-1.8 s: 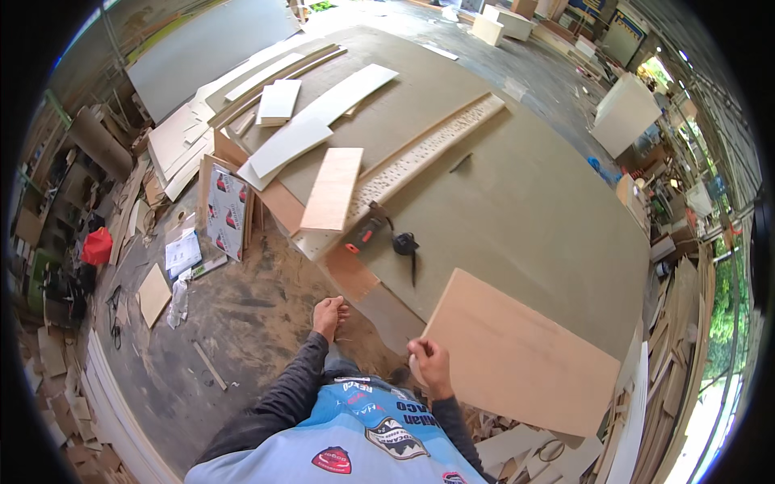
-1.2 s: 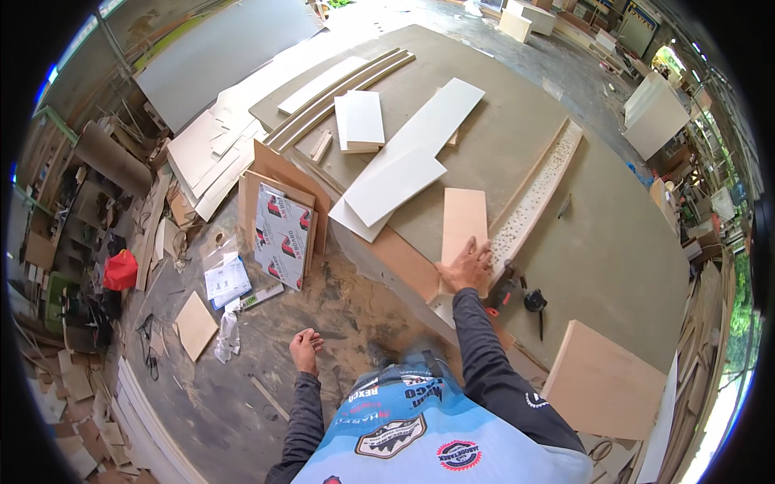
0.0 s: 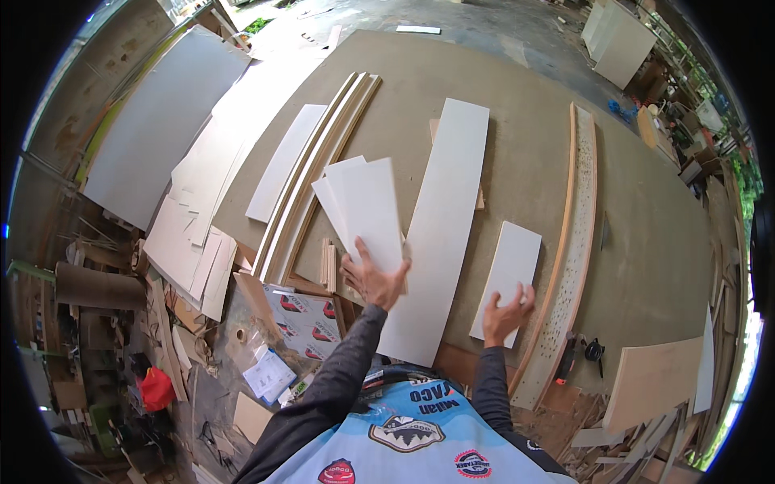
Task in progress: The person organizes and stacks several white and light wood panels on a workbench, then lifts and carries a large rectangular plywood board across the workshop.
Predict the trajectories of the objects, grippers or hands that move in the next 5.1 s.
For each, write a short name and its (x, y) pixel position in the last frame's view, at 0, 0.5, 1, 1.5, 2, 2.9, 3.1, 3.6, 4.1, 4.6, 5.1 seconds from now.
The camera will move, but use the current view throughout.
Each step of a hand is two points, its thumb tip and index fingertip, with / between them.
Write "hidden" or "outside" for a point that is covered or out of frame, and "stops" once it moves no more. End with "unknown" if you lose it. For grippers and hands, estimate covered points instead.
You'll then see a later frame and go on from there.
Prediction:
long white panel: (441, 230) (441, 230) (441, 230) (441, 230) (441, 230) (441, 230) (441, 230) (441, 230) (513, 210) (527, 194) (527, 194)
small white-faced plywood panel: (507, 282) (503, 280) (503, 280) (503, 280) (503, 280) (507, 281) (508, 263) (403, 187) (477, 183) (459, 161) (423, 204)
small white-faced plywood panel: (458, 165) (458, 165) (458, 165) (458, 165) (458, 165) (458, 165) (458, 165) (458, 165) (458, 165) (452, 166) (434, 205)
small white panel: (373, 220) (362, 213) (369, 171) (381, 191) (389, 196) (365, 201) (358, 221) (326, 248) (326, 247) (344, 254) (388, 226)
stack of short white panels: (345, 208) (351, 215) (369, 163) (379, 184) (386, 189) (361, 202) (355, 223) (323, 253) (324, 253) (340, 260) (377, 225)
left hand: (407, 263)/(354, 239) (353, 217)/(335, 219) (365, 208)/(345, 184) (382, 215)/(357, 196) (386, 219)/(361, 200) (365, 227)/(356, 208) (358, 245)/(352, 227) (327, 277)/(319, 261) (328, 274)/(318, 258) (345, 277)/(331, 265) (388, 243)/(366, 237)
right hand: (500, 291)/(518, 282) (365, 226)/(397, 205) (380, 210)/(401, 179) (387, 222)/(398, 191) (391, 221)/(414, 195) (477, 310)/(524, 306) (489, 300)/(505, 283) (394, 222)/(401, 208) (464, 218)/(490, 208) (447, 200)/(483, 172) (427, 246)/(442, 227)

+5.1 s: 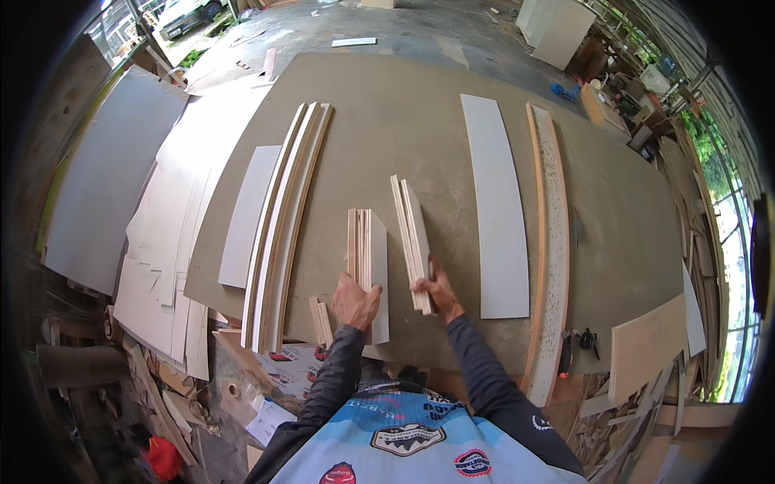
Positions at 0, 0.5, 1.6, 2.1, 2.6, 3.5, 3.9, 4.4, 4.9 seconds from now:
small white-faced plywood panel: (407, 246) (399, 274) (399, 266) (399, 266) (401, 266) (402, 246) (408, 249) (404, 248) (406, 240)
small white-faced plywood panel: (417, 243) (408, 275) (406, 265) (407, 266) (409, 267) (410, 246) (415, 251) (410, 249) (410, 241)
small white panel: (375, 275) (391, 273) (391, 266) (391, 265) (392, 266) (394, 246) (397, 246) (393, 243) (394, 235)
stack of short white panels: (361, 272) (377, 274) (379, 271) (377, 271) (378, 270) (377, 269) (377, 268) (370, 267) (369, 266)
left hand: (376, 288)/(351, 285) (394, 357)/(366, 298) (397, 337)/(362, 289) (372, 322)/(353, 282) (394, 274)/(381, 253) (389, 273)/(379, 256) (385, 268)/(380, 256) (379, 266)/(374, 251) (379, 265)/(372, 248)
right hand: (415, 283)/(422, 256) (409, 327)/(414, 288) (407, 339)/(410, 295) (399, 340)/(413, 296) (406, 340)/(411, 300) (406, 319)/(412, 282) (398, 311)/(407, 278) (397, 306)/(395, 274) (395, 292)/(397, 260)

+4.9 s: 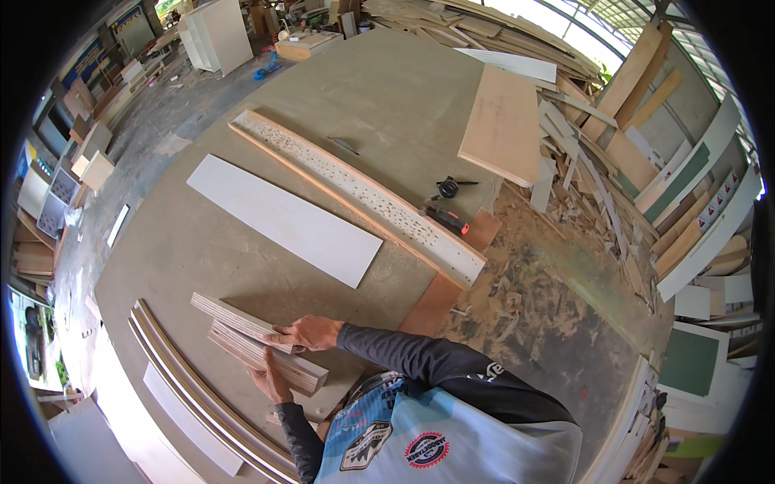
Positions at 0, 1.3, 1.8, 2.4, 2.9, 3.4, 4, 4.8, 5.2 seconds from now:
small white-faced plywood panel: (246, 323) (242, 324) (246, 322) (248, 316) (259, 313) (263, 320) (261, 327) stops
small white-faced plywood panel: (249, 319) (245, 320) (249, 316) (252, 309) (265, 300) (269, 310) (268, 317) (286, 299) (316, 294)
small white panel: (243, 327) (240, 328) (245, 326) (247, 321) (258, 318) (264, 323) (274, 338) (282, 366) (285, 385)
stack of short white panels: (265, 358) (267, 359) (270, 353) (271, 352) (270, 351) (271, 350) (273, 349) (276, 379) (276, 401)
left hand: (266, 351)/(254, 346) (267, 350)/(261, 350) (273, 345)/(262, 350) (275, 342)/(264, 351) (275, 343)/(265, 355) (281, 342)/(264, 354) (284, 339)/(263, 351) (282, 374)/(270, 372) (281, 399)/(270, 396)
right hand: (294, 351)/(264, 337) (293, 349)/(263, 332) (308, 343)/(272, 330) (303, 338)/(274, 315) (312, 327)/(292, 302) (324, 336)/(300, 316) (329, 344)/(301, 329) (340, 310)/(327, 288) (366, 301)/(369, 287)

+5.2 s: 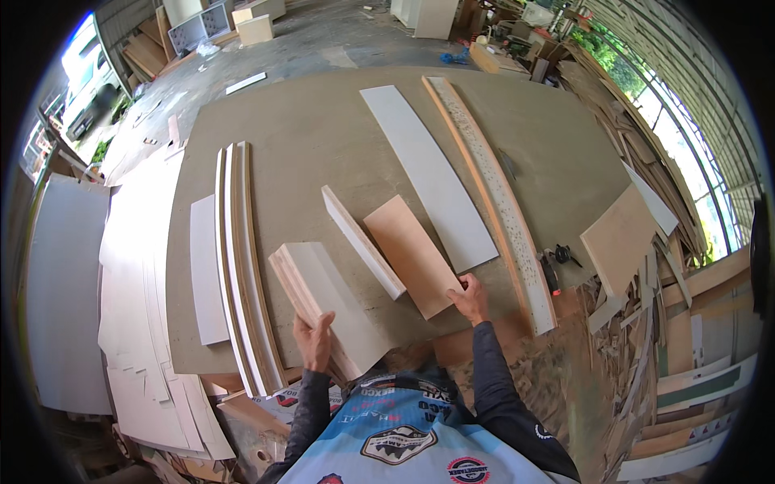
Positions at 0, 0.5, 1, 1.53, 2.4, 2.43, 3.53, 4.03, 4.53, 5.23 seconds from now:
small white-faced plywood panel: (414, 255) (433, 280) (454, 295) (449, 278) (445, 266) (446, 266) (454, 268) stops
small white panel: (340, 305) (353, 334) (452, 309) (440, 288) (436, 275) (437, 274) (447, 272) stops
stack of short white panels: (320, 312) (337, 344) (438, 318) (427, 294) (425, 279) stops
left hand: (328, 313)/(316, 303) (337, 351)/(327, 339) (456, 316)/(435, 308) (448, 292)/(428, 283) (450, 280)/(427, 270) (450, 279)/(428, 270) (431, 274)/(423, 276) (438, 274)/(421, 279) (442, 275)/(419, 283) (445, 274)/(423, 282)
right hand: (450, 291)/(459, 283) (463, 294)/(470, 298) (487, 318)/(474, 311) (461, 341)/(458, 297) (450, 330)/(448, 290) (450, 330)/(448, 290) (465, 319)/(452, 290) stops

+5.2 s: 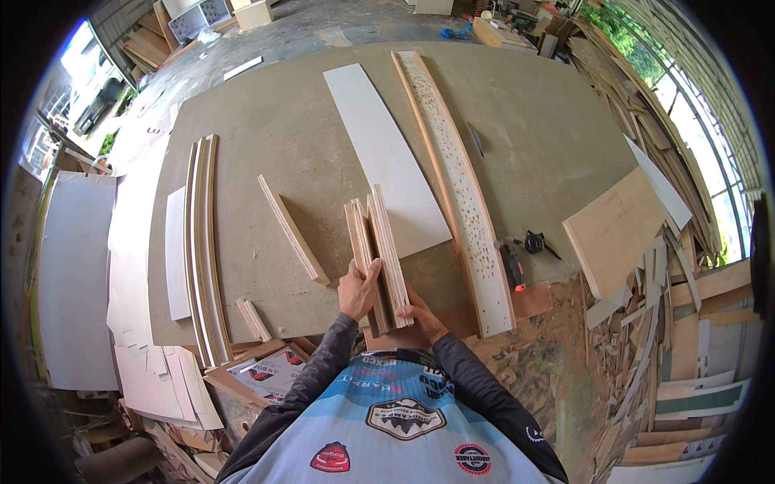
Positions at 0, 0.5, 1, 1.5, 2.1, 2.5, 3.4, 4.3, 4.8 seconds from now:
small white-faced plywood panel: (293, 231) (293, 231) (293, 231) (293, 231) (293, 231) (293, 231) (293, 231) (287, 229) (310, 221)
small white-faced plywood panel: (392, 254) (392, 255) (389, 255) (391, 243) (401, 247) (411, 235) (307, 216) (292, 224) (324, 210)
small white panel: (385, 260) (385, 261) (382, 261) (381, 250) (379, 254) (361, 259) (283, 252) (283, 245) (291, 247)
stack of short white panels: (367, 266) (366, 266) (363, 267) (365, 266) (363, 265) (335, 270) (273, 265) (277, 259) (283, 252)
left hand: (378, 261)/(363, 267) (377, 264)/(364, 265) (372, 262)/(360, 269) (378, 260)/(361, 270) (385, 270)/(346, 250) (359, 289)/(310, 251) (286, 261)/(255, 235) (292, 251)/(267, 235) (289, 248)/(269, 232)
right hand: (400, 313)/(396, 278) (401, 313)/(395, 278) (394, 312)/(395, 276) (404, 295)/(402, 269) (418, 300)/(405, 283) (428, 294)/(408, 275) (329, 257)/(324, 253) (311, 285)/(317, 252) (329, 253)/(351, 236)

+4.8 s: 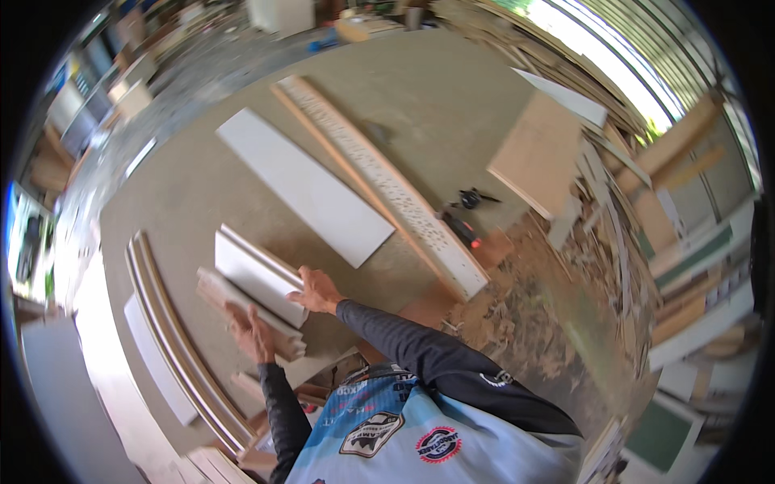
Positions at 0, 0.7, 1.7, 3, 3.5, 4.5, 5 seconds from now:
large plywood board: (536, 152) (536, 152) (536, 152) (548, 139) (546, 129) stops
small white-faced plywood panel: (258, 276) (389, 257) (510, 204) (472, 180) (490, 187) (515, 174) (523, 184)
small white-faced plywood panel: (265, 259) (436, 236) (542, 193) (547, 136) (541, 118) stops
left hand: (251, 309)/(226, 303) (352, 264)/(318, 251) (470, 168)/(438, 173) (455, 138)/(433, 147) (469, 150)/(452, 158) (477, 144)/(467, 147) (485, 154)/(474, 158)
right hand: (288, 296)/(300, 272) (432, 301)/(440, 276) (543, 233)/(551, 220) (527, 162)/(536, 171) (537, 157)/(534, 155) (541, 208)/(541, 206) (548, 220)/(546, 215)

